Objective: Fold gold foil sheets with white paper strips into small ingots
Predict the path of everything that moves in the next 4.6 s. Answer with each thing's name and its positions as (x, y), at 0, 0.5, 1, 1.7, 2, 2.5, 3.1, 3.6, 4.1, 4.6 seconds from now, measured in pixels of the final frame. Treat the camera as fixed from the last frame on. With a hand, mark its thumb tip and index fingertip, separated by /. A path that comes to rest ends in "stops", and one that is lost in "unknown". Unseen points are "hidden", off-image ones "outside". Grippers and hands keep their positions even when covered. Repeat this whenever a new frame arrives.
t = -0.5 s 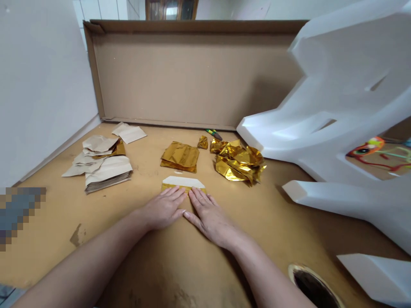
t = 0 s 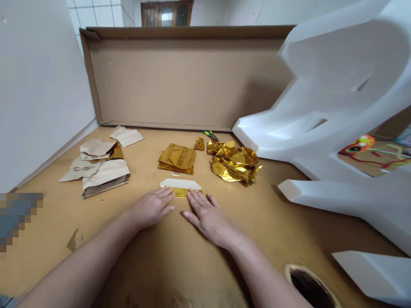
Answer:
left hand: (173, 207)/(176, 196) (172, 206)/(175, 196) (169, 203)/(173, 196) (162, 195)/(166, 198) (163, 195)/(166, 197) (162, 194)/(167, 195) (162, 194)/(167, 199) (159, 190)/(166, 190) (161, 188)/(166, 186) (159, 187)/(164, 185)
right hand: (181, 210)/(184, 192) (188, 201)/(197, 186) (179, 209)/(182, 193) (179, 207)/(180, 190) (173, 212)/(174, 194) (173, 210)/(175, 194) (170, 211)/(169, 197) (170, 213)/(169, 199) (168, 217)/(169, 196) (168, 216)/(168, 197)

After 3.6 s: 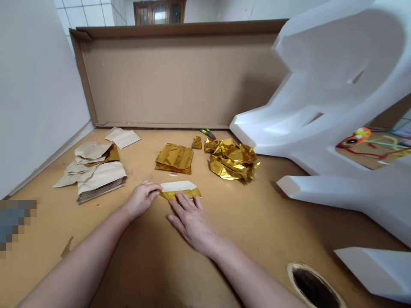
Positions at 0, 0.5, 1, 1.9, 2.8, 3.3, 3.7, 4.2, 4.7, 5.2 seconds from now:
left hand: (156, 192)/(164, 191) (159, 190)/(164, 188) (157, 189)/(161, 186) (161, 194)/(166, 199) (165, 198)/(166, 198) (166, 199)/(166, 199) (181, 208)/(181, 203) (184, 213)/(187, 201) stops
right hand: (168, 215)/(167, 200) (166, 219)/(166, 197) (166, 218)/(166, 198) (164, 217)/(165, 197) (171, 216)/(170, 197) (194, 203)/(188, 194) (198, 204)/(190, 204) (202, 198)/(190, 199) (197, 193)/(190, 197) (191, 191)/(190, 189)

